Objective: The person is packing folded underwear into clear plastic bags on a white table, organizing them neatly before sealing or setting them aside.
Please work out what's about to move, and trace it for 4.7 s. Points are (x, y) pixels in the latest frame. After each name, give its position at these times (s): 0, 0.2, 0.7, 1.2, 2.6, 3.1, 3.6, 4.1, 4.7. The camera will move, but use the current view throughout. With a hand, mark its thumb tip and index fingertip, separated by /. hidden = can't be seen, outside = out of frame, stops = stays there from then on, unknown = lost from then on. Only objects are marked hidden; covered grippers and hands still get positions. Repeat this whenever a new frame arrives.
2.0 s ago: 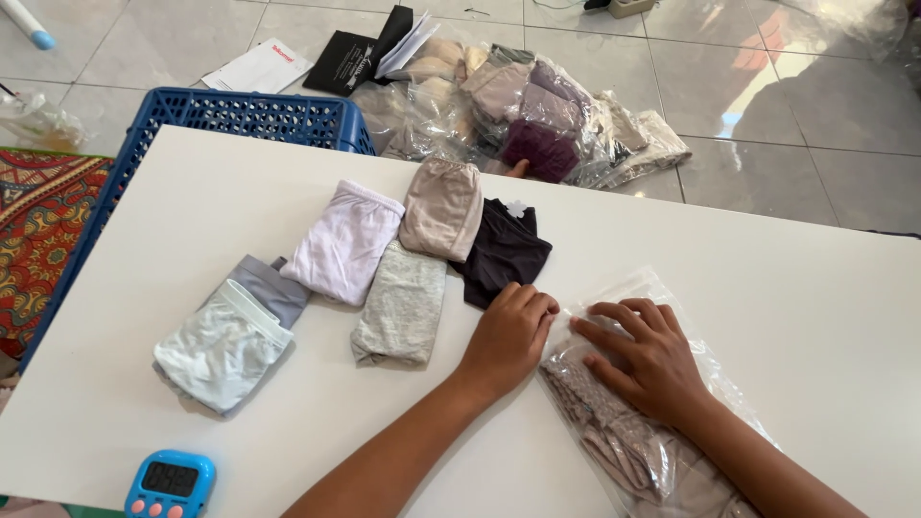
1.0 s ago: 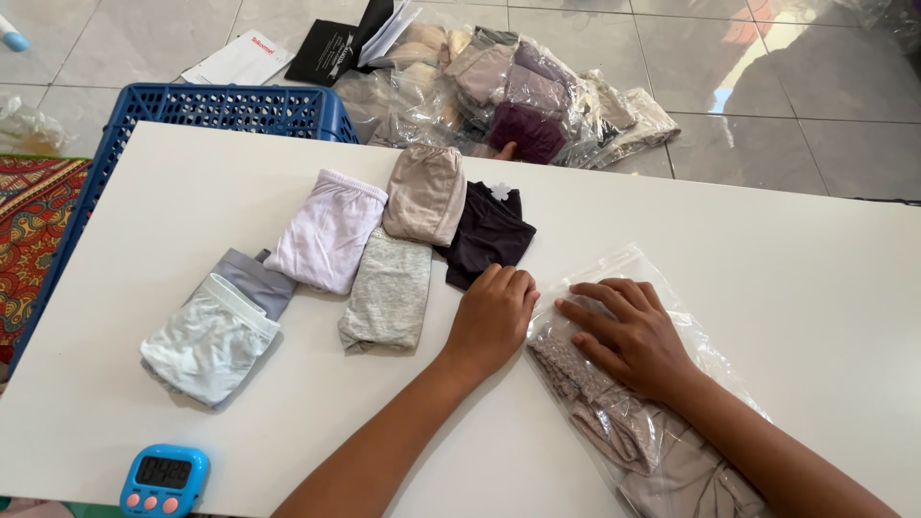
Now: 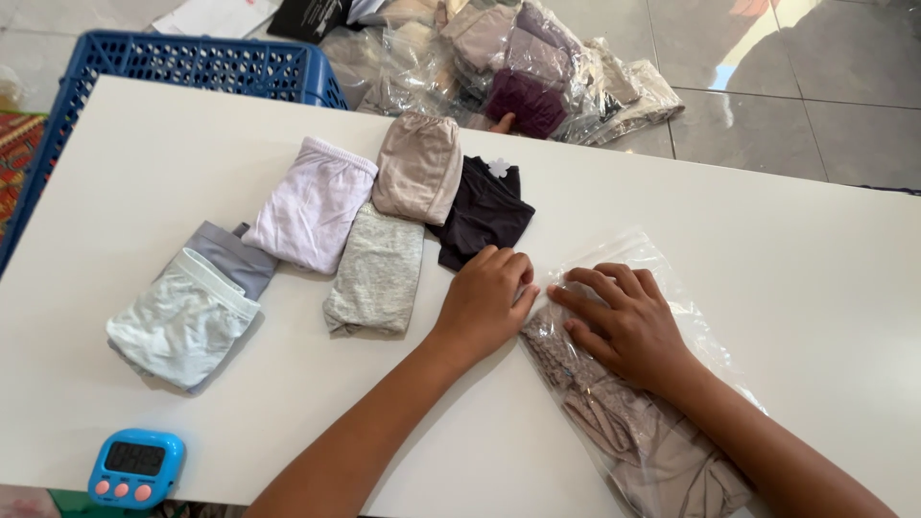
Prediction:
clear plastic bag of beige underwear: (638, 380) (638, 383) (638, 390) (640, 393) (609, 391) (623, 377) (639, 343) (637, 342) (635, 350)
left hand: (532, 286)/(523, 286) (532, 294)/(526, 283) (526, 289)/(535, 265) (610, 396)/(620, 315) (599, 429)/(599, 320) (601, 425)/(601, 281) (589, 352)/(587, 282) (571, 322)/(586, 284) (559, 309)/(564, 275)
right hand: (564, 322)/(551, 293) (565, 321)/(552, 292) (628, 373)/(610, 299) (596, 465)/(580, 375) (616, 420)/(626, 341) (577, 432)/(604, 292) (574, 384)/(598, 284) (578, 374)/(597, 285) (606, 341)/(595, 282)

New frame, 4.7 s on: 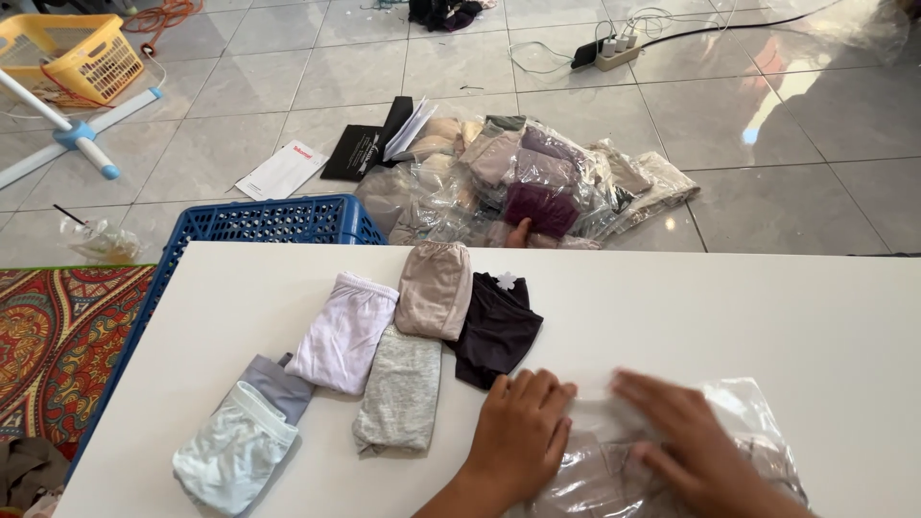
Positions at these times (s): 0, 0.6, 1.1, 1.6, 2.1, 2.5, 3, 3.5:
clear plastic bag of beige underwear: (659, 463) (743, 423) (639, 459) (642, 455) (615, 436) (611, 429) (666, 417) (664, 403)
left hand: (573, 422)/(575, 385) (573, 477)/(559, 471) outside/(624, 420) (627, 501)/(591, 388) (621, 481)/(591, 373) outside/(593, 382) (614, 508)/(602, 392) outside/(585, 376)
right hand: (628, 453)/(609, 389) (839, 448)/(822, 439) (637, 491)/(626, 411) (610, 474)/(597, 397) (627, 483)/(621, 387) (613, 474)/(608, 380) (658, 444)/(634, 376) (605, 493)/(585, 410)

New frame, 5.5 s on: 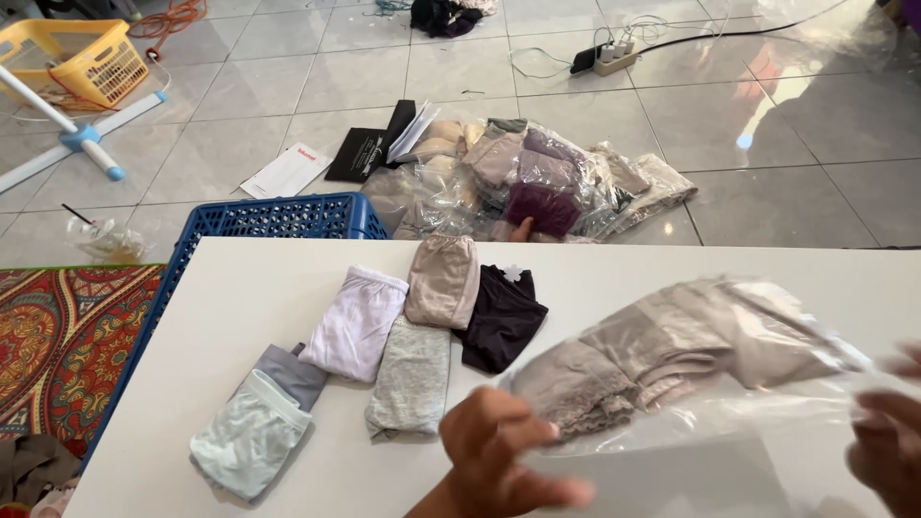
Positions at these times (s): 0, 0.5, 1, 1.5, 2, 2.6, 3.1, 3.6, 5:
clear plastic bag of beige underwear: (684, 367) (626, 394) (647, 422) (646, 433) (643, 434) (653, 421) (674, 414) (686, 429) (702, 467)
left hand: (580, 481)/(559, 432) (633, 489)/(632, 399) (640, 506)/(625, 383) (642, 510)/(621, 387) (635, 501)/(637, 408) (634, 491)/(599, 366) (633, 483)/(619, 383) (630, 503)/(609, 377) (589, 409)/(569, 348)

